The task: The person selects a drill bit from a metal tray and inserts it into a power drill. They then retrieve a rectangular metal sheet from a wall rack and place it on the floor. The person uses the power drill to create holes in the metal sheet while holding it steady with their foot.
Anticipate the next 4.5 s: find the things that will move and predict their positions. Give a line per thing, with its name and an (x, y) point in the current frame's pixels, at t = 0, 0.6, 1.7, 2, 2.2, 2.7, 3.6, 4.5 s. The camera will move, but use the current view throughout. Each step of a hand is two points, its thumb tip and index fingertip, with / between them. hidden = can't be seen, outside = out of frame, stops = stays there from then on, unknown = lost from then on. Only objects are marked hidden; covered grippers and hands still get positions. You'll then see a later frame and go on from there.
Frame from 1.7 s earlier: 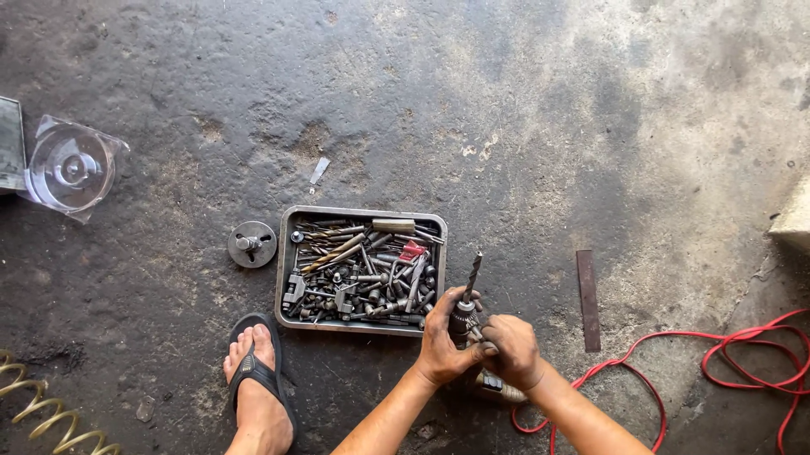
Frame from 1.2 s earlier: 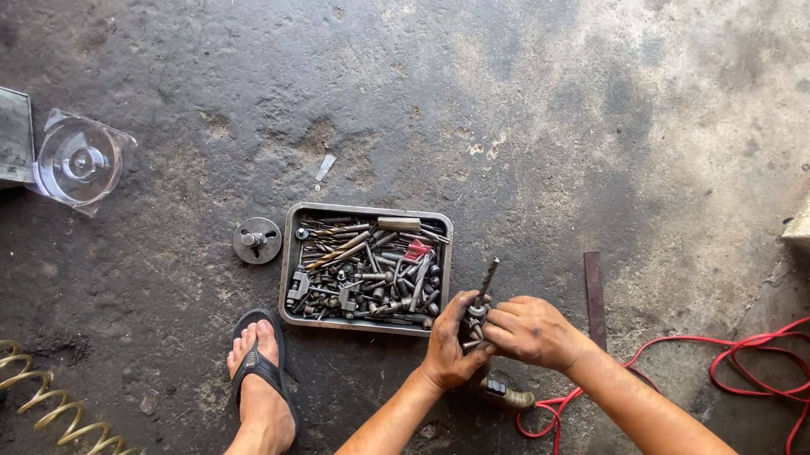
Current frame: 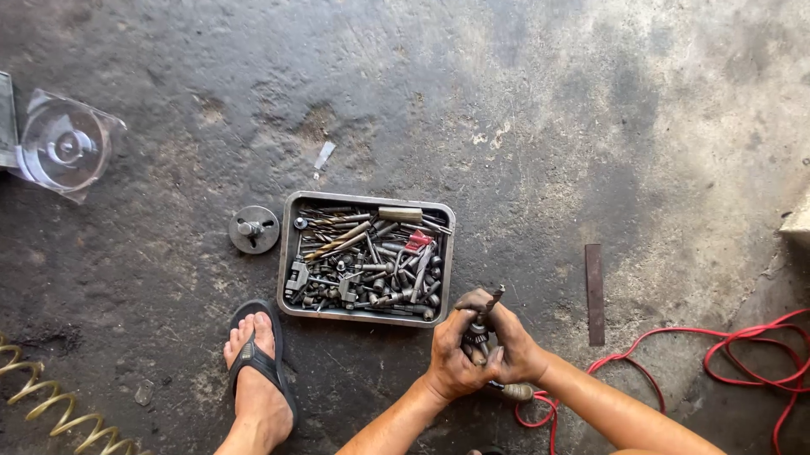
metal chuck key: (485, 350) (485, 348) (488, 324) (485, 327) (481, 326) (485, 332) (478, 364) (486, 365)
left hand: (497, 350)/(486, 308) (500, 348)/(483, 309) (474, 321)/(480, 276) (484, 322)/(481, 281) (490, 321)/(480, 284) (509, 349)/(480, 289) (492, 347)/(481, 318) (501, 352)/(490, 319)
right hand: (474, 357)/(463, 307) (472, 345)/(470, 302) (492, 330)/(495, 316) (500, 328)/(491, 311) (500, 331)/(490, 311) (502, 333)/(494, 312) (480, 313)/(457, 304) (498, 315)/(475, 304)

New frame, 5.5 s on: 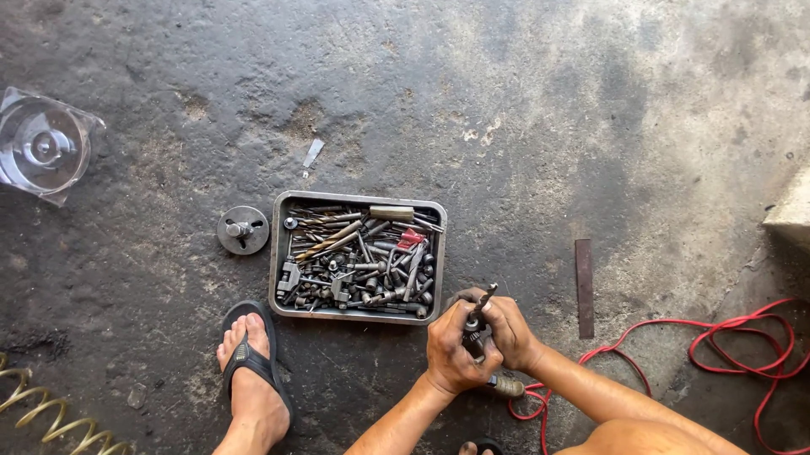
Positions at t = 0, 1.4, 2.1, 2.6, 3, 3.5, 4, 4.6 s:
power drill with bit and red cord: (476, 353) (474, 347) (477, 347) (467, 349) (462, 348) (459, 350) (450, 340) (454, 349)
metal chuck key: (480, 354) (477, 344) (480, 343) hidden hidden hidden (460, 317) (454, 317)
left hand: (492, 338)/(479, 313) (488, 328)/(478, 298) (491, 330)/(481, 294) (473, 298)/(467, 277) (467, 294)/(457, 272) (460, 297)/(454, 279) (442, 310)/(449, 260) (464, 313)/(452, 274)
right hand: (484, 319)/(469, 305) (488, 307)/(460, 296) (492, 308)/(464, 295) (514, 260)/(457, 249) (491, 261)/(442, 255) (485, 274)/(458, 256) (463, 301)/(466, 288) (470, 318)/(465, 311)

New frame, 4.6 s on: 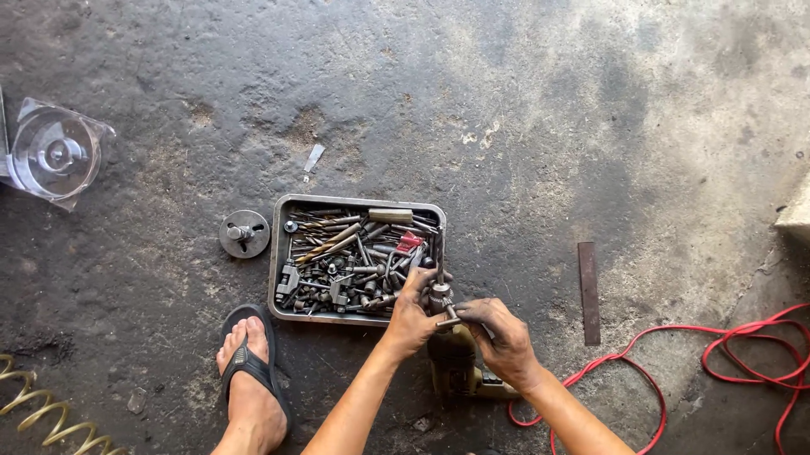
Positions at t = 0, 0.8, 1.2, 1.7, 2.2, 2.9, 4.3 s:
power drill with bit and red cord: (452, 353) (476, 335) (483, 328) (487, 327) (489, 330) (485, 330) (478, 323)
metal chuck key: (451, 318) (489, 334) (487, 328) (489, 322) (506, 323) (502, 329) (489, 327)
left hand: (462, 315)/(450, 277) (509, 346)/(484, 280) (516, 341)/(498, 276) (509, 312)/(494, 272) (504, 311)/(493, 279) (500, 317)/(490, 285) (489, 308)/(485, 278)
right hand: (468, 320)/(462, 312) (507, 334)/(500, 324) (506, 330)/(503, 317) (510, 323)/(512, 309) (571, 246)/(557, 244) (595, 242)/(577, 249) (609, 256)/(593, 262)

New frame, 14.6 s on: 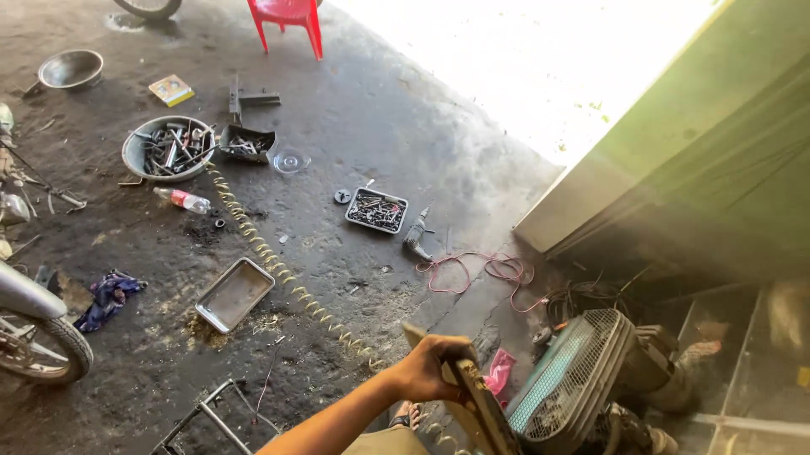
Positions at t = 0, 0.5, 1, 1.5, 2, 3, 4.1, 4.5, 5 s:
power drill with bit and red cord: (415, 240) (415, 240) (415, 240) (415, 240) (415, 240) (415, 240) (419, 236) (457, 213) (473, 197)
large grey rectangular sheet: (471, 394) (508, 235) (483, 114) (428, 151) (441, 183) stops
rusty flat metal strip: hidden hidden hidden (446, 208) (451, 251) (449, 236) (453, 194) stops
left hand: (468, 406)/(473, 376) (523, 236)/(532, 214) (466, 93)/(462, 81) (423, 239)/(424, 242) (438, 244)/(440, 248) (441, 247)/(444, 253) (426, 234)/(429, 237) (422, 226)/(424, 229) (445, 194)/(451, 205)

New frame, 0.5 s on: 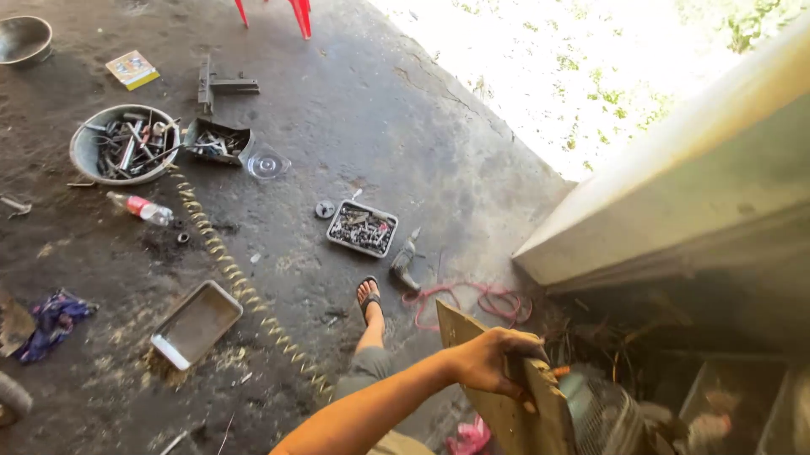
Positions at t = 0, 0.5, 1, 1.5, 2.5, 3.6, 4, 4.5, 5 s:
power drill with bit and red cord: (404, 263) (404, 263) (404, 263) (404, 263) (404, 263) (407, 264) (451, 250) (469, 240) (464, 223)
large grey rectangular sheet: (506, 385) (489, 159) (424, 163) (437, 198) stops
rusty flat metal strip: hidden hidden (439, 237) (442, 275) (441, 259) (449, 211) stops
left hand: (527, 407)/(541, 372) (468, 138)/(464, 119) (409, 279)/(410, 282) (426, 284)/(428, 288) (429, 288)/(432, 293) (413, 272)/(416, 275) (408, 264)/(412, 267) (438, 228)/(443, 240) (473, 215)/(462, 221)

